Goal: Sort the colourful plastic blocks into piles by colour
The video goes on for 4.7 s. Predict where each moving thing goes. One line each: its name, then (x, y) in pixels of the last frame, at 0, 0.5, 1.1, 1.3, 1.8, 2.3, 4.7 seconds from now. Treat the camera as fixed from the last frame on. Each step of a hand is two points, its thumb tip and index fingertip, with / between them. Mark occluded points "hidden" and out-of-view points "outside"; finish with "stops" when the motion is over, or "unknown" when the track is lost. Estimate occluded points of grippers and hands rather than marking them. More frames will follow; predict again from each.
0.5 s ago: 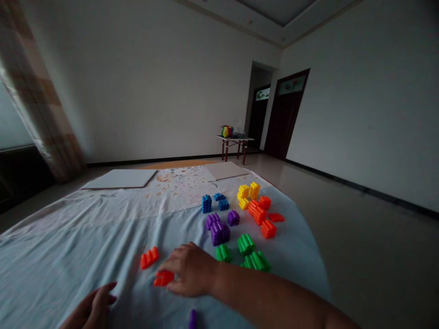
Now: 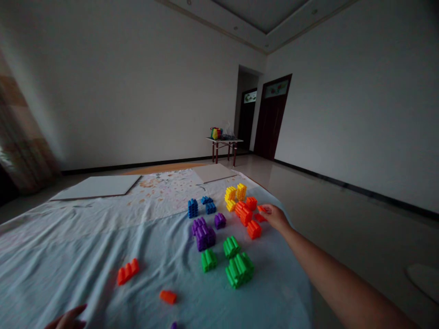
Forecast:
orange two-tube block: (263, 209) (262, 218) stops
purple two-tube block: hidden outside outside outside outside outside (220, 216)
right hand: (260, 211)/(258, 208) (258, 209)/(256, 206) outside outside outside outside (223, 220)/(219, 210)

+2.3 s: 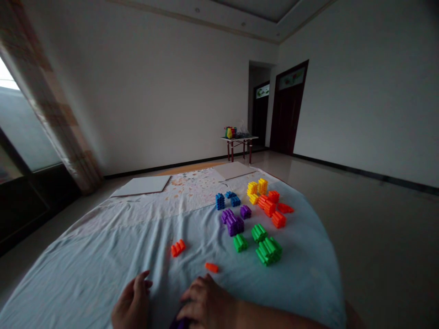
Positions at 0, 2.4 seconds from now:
purple two-tube block: (180, 323) (244, 207)
right hand: outside/(178, 320) (247, 210)/(243, 202)

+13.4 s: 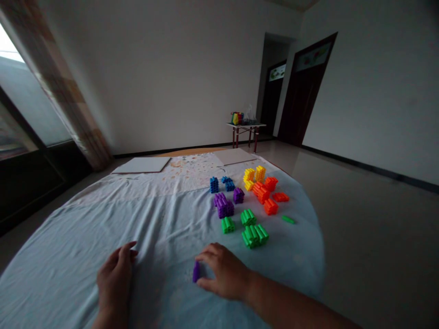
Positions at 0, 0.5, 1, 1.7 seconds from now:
purple single-tube block: (196, 271) (202, 273) (232, 197) (232, 198)
right hand: (198, 288)/(194, 262) (201, 287)/(192, 266) (231, 205)/(225, 192) (232, 204)/(224, 193)

